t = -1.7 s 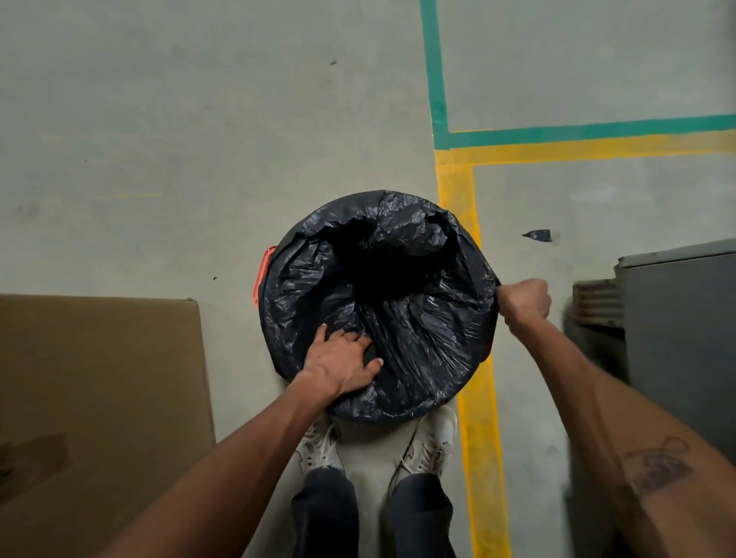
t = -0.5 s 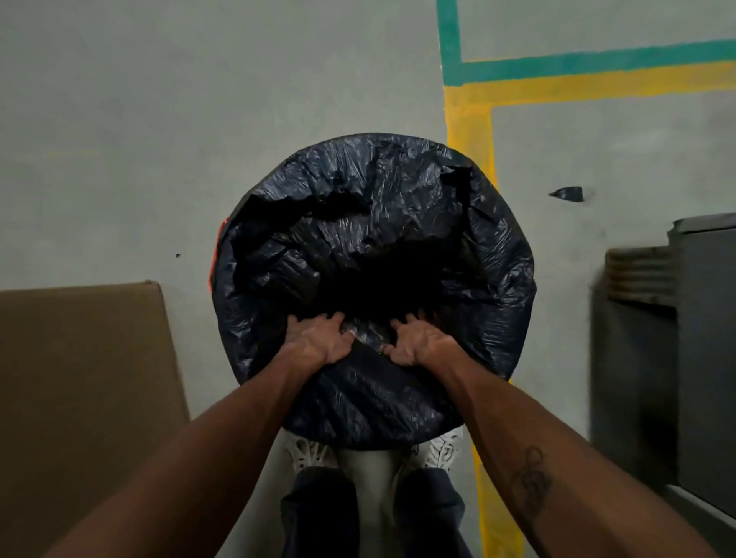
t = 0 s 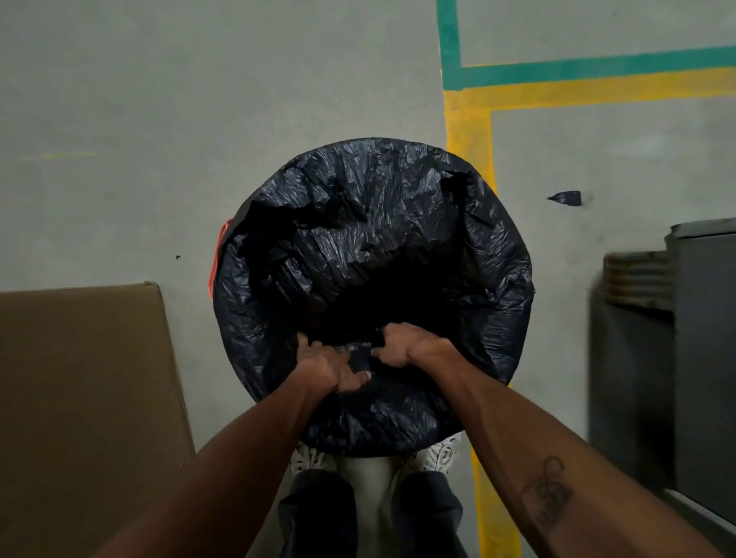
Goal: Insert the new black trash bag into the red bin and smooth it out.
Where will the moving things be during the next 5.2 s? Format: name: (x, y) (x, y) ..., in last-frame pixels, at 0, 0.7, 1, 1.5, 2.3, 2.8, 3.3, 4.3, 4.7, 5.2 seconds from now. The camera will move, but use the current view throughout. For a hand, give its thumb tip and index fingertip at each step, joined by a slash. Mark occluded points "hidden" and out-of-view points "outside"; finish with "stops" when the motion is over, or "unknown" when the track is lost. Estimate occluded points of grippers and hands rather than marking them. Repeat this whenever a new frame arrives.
black trash bag liner: (374, 296) (372, 297) (374, 294) (372, 296) (386, 320) (386, 320) (386, 320) (373, 299) (375, 295) (376, 293)
left hand: (369, 372)/(345, 350) (341, 295)/(344, 304) (361, 349)/(352, 318) (375, 371)/(348, 352) (427, 520)/(377, 404) unknown
right hand: (374, 354)/(388, 341) (359, 329)/(371, 311) (371, 368)/(384, 333) (396, 357)/(400, 339) (457, 490)/(467, 399) unknown

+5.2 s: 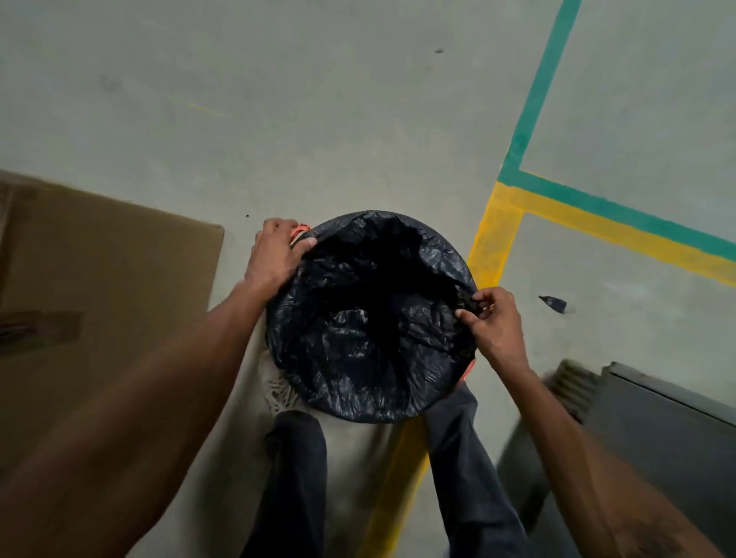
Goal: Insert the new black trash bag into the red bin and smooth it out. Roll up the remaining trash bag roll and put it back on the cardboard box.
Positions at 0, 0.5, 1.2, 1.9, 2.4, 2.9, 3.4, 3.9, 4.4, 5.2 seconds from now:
black trash bag liner: (371, 316) (369, 316) (399, 306) (376, 489) (376, 489) (376, 489) hidden hidden hidden hidden
round bin with red handles: (371, 319) (368, 317) (397, 308) (398, 326) (398, 326) hidden hidden hidden hidden hidden
left hand: (311, 239)/(296, 226) (311, 230)/(289, 245) (307, 275)/(287, 274) (319, 258)/(310, 240) unknown
right hand: (457, 313)/(473, 302) (462, 330)/(458, 361) (482, 286)/(515, 302) (521, 249)/(557, 255) unknown

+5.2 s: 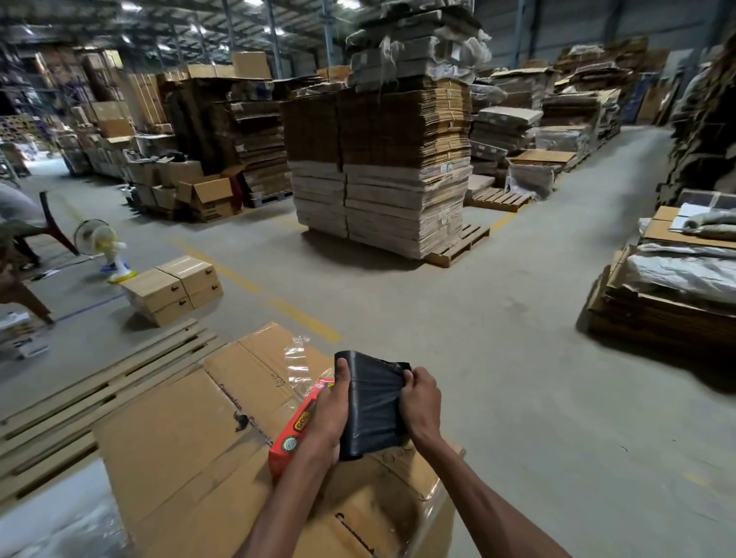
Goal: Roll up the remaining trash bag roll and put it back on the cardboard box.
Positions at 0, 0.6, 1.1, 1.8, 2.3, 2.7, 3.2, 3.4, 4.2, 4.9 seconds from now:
roll of black trash bags: (363, 405) (360, 400) (364, 401) (380, 398) (386, 407) (383, 404) (387, 411) (391, 415) (412, 415) (412, 422)
red trash bag carton: (300, 428) (300, 428) (300, 428) (300, 428) (300, 428) (300, 428) (300, 428) (300, 428) (319, 413) (339, 431)
left hand: (347, 356)/(368, 384) (326, 401)/(316, 390) unknown
right hand: (410, 371)/(402, 385) (348, 373)/(346, 342) (349, 371)/(368, 339) (386, 364)/(384, 344) (379, 368)/(390, 347) (387, 367)/(389, 344) (389, 375)/(387, 357) (385, 376)/(381, 376) (384, 407)/(394, 388) (404, 445)/(392, 426)

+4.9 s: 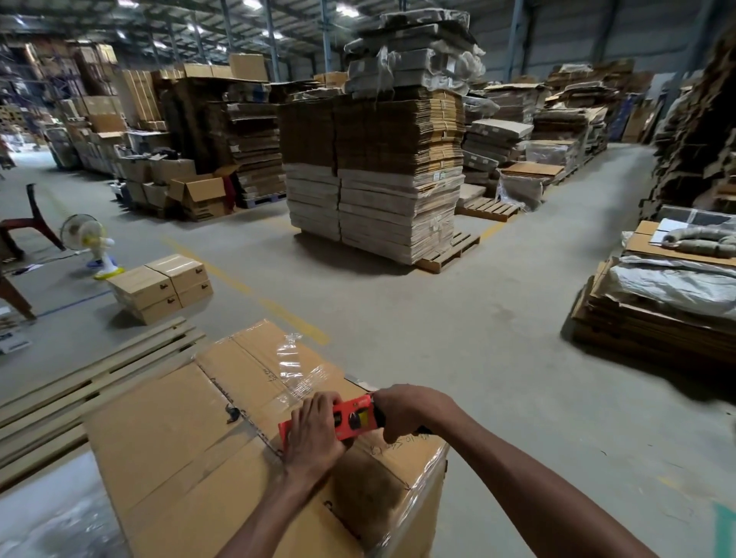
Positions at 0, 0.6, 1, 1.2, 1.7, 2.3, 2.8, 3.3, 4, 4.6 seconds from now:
roll of black trash bags: (400, 415) (384, 431) (390, 420) (385, 421) hidden hidden hidden hidden hidden hidden
red trash bag carton: (330, 423) (313, 436) (333, 436) (332, 433) (332, 437) (335, 438) (331, 439) (328, 437) (323, 443) (320, 442)
left hand: (348, 442)/(338, 401) (344, 441)/(336, 410) (375, 449)/(351, 415) (373, 441)/(348, 410) (373, 443)/(347, 413) (368, 446)/(348, 416) (365, 441)/(342, 414) (362, 433)/(336, 411) (345, 426)/(333, 409) (242, 428)/(262, 421)
right hand: (392, 436)/(381, 419) (395, 444)/(366, 423) (389, 366)/(388, 405) (393, 385)/(387, 410) (386, 401)/(379, 418) (388, 410)/(380, 420) (384, 416)/(368, 427) (370, 403)/(357, 403) (366, 407)/(352, 416) (365, 405)/(354, 402)

